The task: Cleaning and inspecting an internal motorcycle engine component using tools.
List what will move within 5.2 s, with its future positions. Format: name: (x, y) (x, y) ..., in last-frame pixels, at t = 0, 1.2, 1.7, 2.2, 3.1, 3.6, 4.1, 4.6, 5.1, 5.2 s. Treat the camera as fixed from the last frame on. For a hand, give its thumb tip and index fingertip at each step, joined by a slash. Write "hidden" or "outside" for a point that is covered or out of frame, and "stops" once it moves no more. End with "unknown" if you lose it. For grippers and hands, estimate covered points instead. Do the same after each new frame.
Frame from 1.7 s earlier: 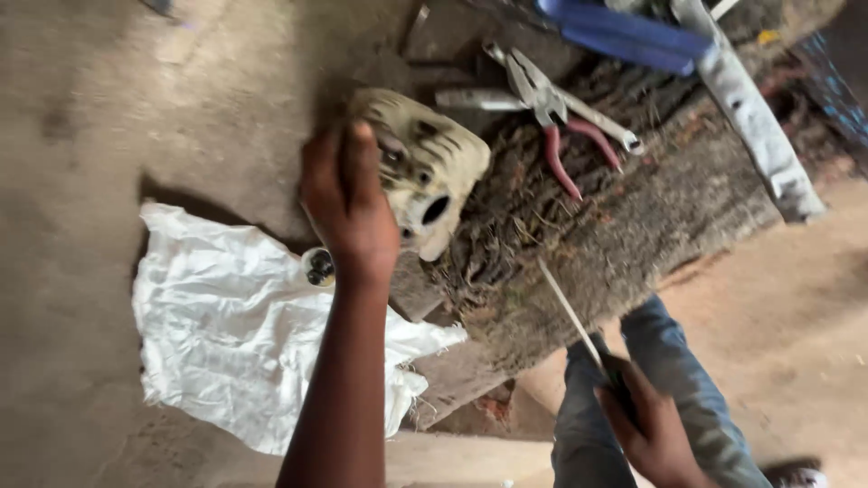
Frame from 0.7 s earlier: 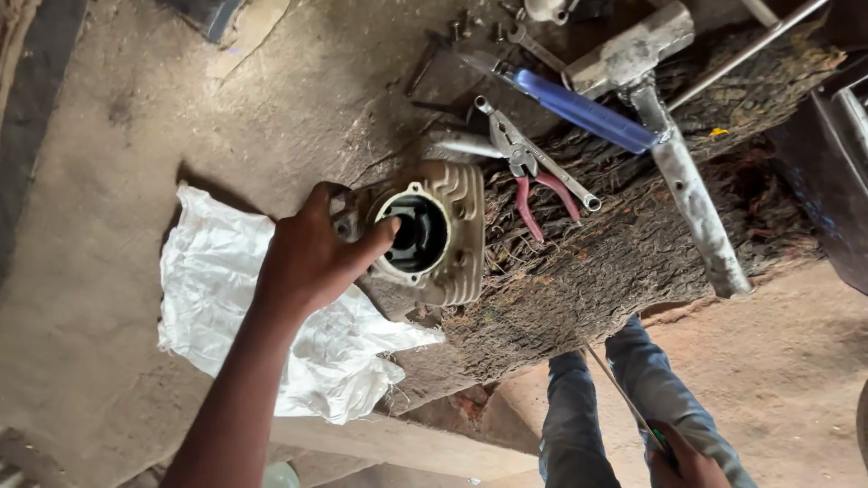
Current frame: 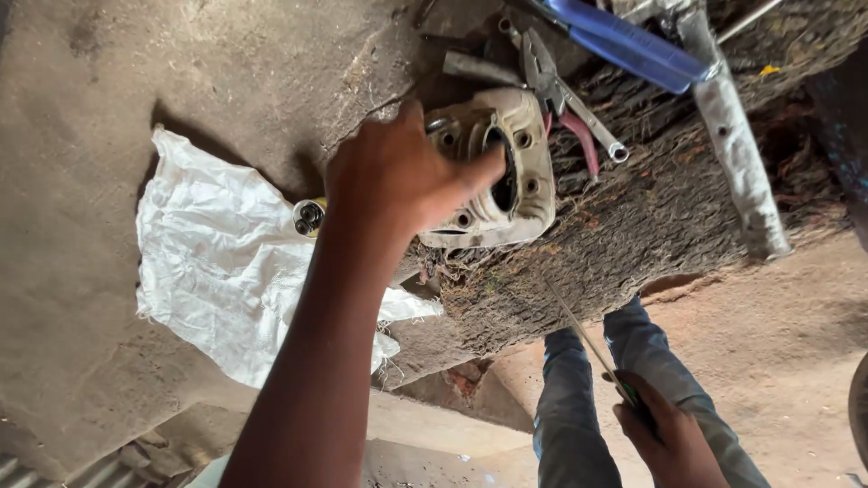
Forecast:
finned metal cylinder head: (488, 169) hidden hidden (599, 138) (562, 160) (534, 177) (470, 148) (498, 157) (496, 155) (493, 164)
green-handled screwdriver: (621, 388) (602, 351) (600, 330) (547, 296) (485, 276) (490, 280) (524, 275) (530, 288) (511, 287) (499, 276)
right hand: (618, 408)/(627, 375) (596, 407)/(608, 346) (600, 393)/(617, 324) (551, 358)/(570, 290) (493, 316)/(490, 266) (495, 322)/(506, 259) (520, 316)/(535, 269) (525, 334)/(549, 280) (505, 305)/(516, 251) (496, 302)/(506, 248)

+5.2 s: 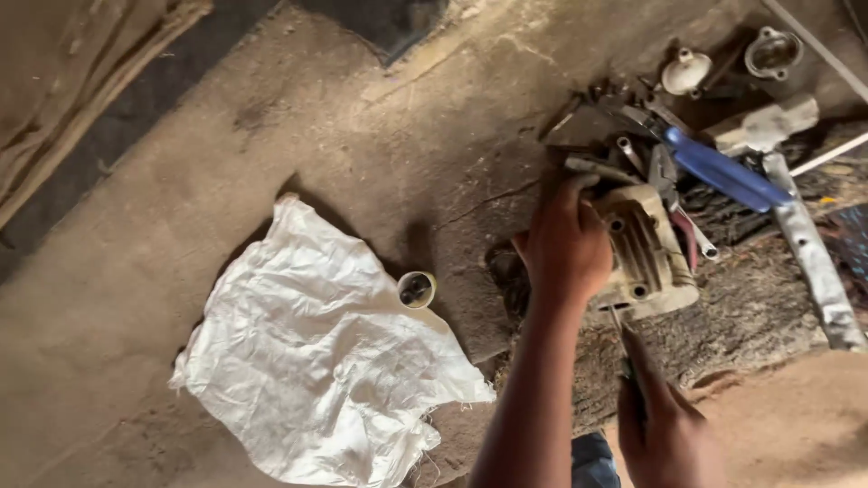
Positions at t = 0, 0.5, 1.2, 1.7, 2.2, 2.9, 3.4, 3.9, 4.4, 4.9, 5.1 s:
finned metal cylinder head: (637, 253) (633, 253) (641, 284) (593, 273) (574, 268) (557, 269) (531, 262) (530, 267) (536, 275) (531, 268) (536, 268)
green-handled screwdriver: (625, 355) (648, 407) (691, 482) outside outside (645, 416) (629, 403) (615, 378) (602, 366) (601, 393) (602, 381)
left hand: (582, 201)/(591, 177) (594, 184)/(591, 199) (578, 291)/(646, 255) (590, 321)/(585, 268) (523, 245)/(521, 247) (507, 267)/(507, 265) (472, 244)/(475, 234) (473, 229)/(488, 222) (485, 233)/(487, 225) (472, 229)/(481, 225) (466, 240)/(477, 237)
right hand: (623, 380)/(630, 329) (649, 443)/(659, 399) outside outside outside (667, 475)/(669, 421) (652, 470)/(649, 404) (628, 441)/(630, 379) (619, 422)/(621, 361) (610, 457)/(619, 391) (613, 449)/(623, 388)

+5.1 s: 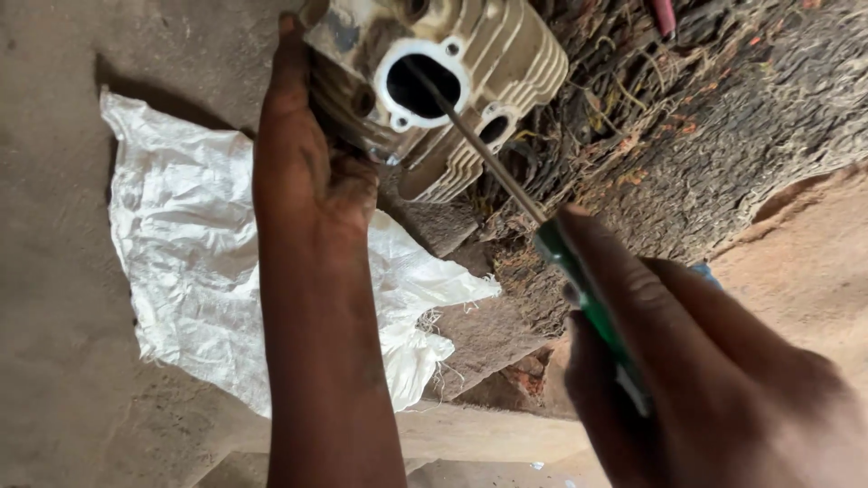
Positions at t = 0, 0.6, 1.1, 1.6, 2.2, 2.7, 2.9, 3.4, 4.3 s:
finned metal cylinder head: (431, 81) (440, 91) (423, 89) (443, 145) (444, 133) (446, 134) (453, 133) (444, 133) (381, 99)
green-handled screwdriver: (545, 228) (532, 221) (567, 241) (624, 274) (630, 295) (631, 291) (635, 287) (756, 263) outside
left hand: (280, 64)/(316, 59) (297, 53)/(340, 38) (335, 117)/(345, 106) (428, 240)/(428, 218) (432, 224)/(428, 199) (434, 223)/(412, 186) (441, 223)/(409, 185) (438, 231)/(419, 193) (373, 77)/(389, 89)
right hand: (578, 330)/(579, 228) (560, 327)/(563, 220) (573, 331)/(573, 229) (619, 317)/(620, 254) (619, 320)/(626, 273) (608, 313)/(610, 279) (606, 307)/(605, 288) (748, 282)/(747, 266) outside

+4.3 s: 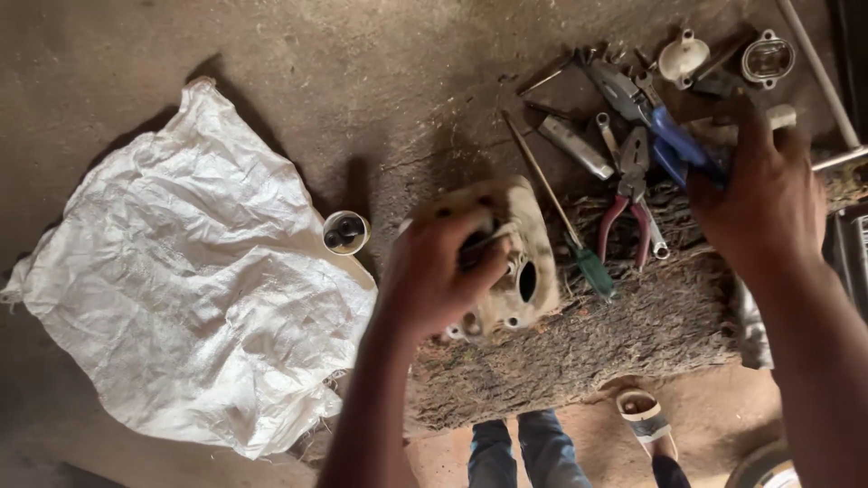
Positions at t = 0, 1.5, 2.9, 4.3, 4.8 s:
finned metal cylinder head: (491, 258) (582, 182) (539, 188) (553, 201) (555, 209)
large blue-handled pliers: (665, 133) (642, 369) (604, 314) (707, 375) (686, 311)
left hand: (501, 251)/(492, 250) (605, 143)/(581, 174) (582, 130)/(566, 165) (581, 148)/(555, 173) (579, 162)/(557, 183)
right hand: (703, 179)/(736, 110) (750, 431)/(660, 387) (584, 311)/(592, 318) (743, 421)/(676, 361) (718, 356)/(672, 303)

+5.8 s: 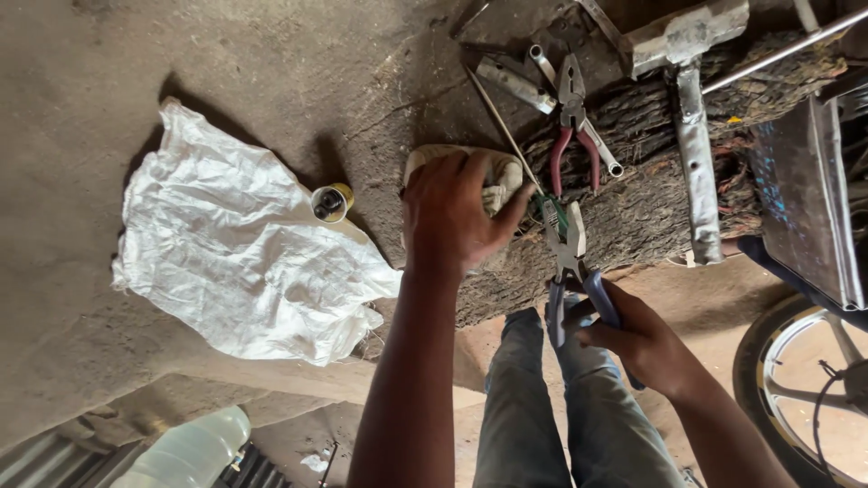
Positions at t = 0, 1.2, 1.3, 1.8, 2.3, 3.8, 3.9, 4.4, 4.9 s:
finned metal cylinder head: (464, 197) (468, 195) (468, 196) (456, 193) (443, 194) (471, 143) (468, 143) (460, 152) (448, 169)
large blue-handled pliers: (576, 285) (557, 295) (553, 297) (544, 274) (492, 228) hidden hidden hidden hidden
left hand: (527, 187)/(492, 165) (465, 167)/(463, 142) (465, 167)/(463, 146) (469, 156)/(460, 145) (426, 133)/(420, 130) (447, 133)/(454, 128) (444, 131)/(452, 125) (435, 131)/(440, 127) (435, 130)/(430, 113)
right hand: (583, 328)/(568, 290) (575, 345)/(544, 310) (568, 342)/(548, 313) (555, 316)/(557, 294) (511, 257)/(552, 269) (467, 213)/(497, 177) (468, 216)/(505, 180) (475, 210)/(498, 182) (481, 207)/(493, 194)

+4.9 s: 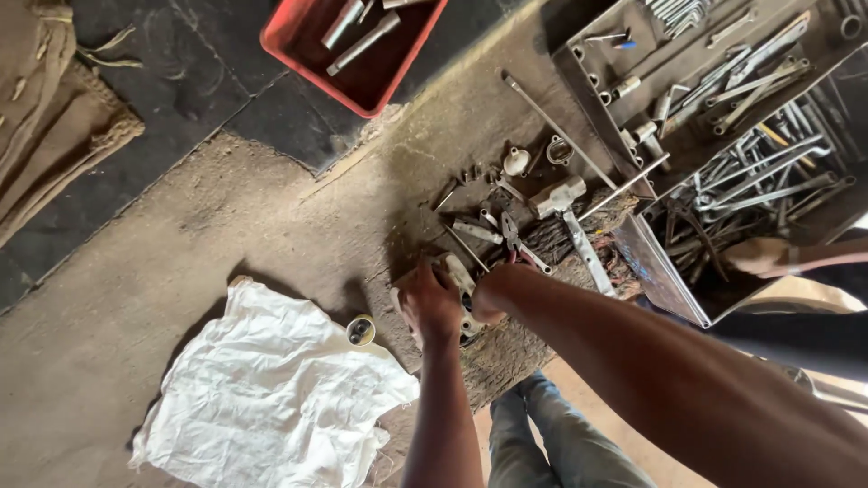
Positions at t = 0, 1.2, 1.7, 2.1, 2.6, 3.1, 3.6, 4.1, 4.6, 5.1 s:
finned metal cylinder head: (450, 291) (468, 297) (473, 302) (465, 295) (457, 291) (457, 296) (464, 299) stops
large blue-handled pliers: hidden (548, 366) (534, 294) (531, 282) (514, 304) (513, 309) (550, 294) (566, 286) (602, 386) (538, 312)
right hand: (478, 311)/(482, 303) (574, 402)/(553, 366) (553, 320)/(523, 283) (517, 334)/(521, 277) (518, 348)/(510, 300) (549, 336)/(513, 282) (534, 310)/(536, 277) (548, 293)/(557, 277) (605, 374)/(584, 367) (565, 344)/(544, 317)

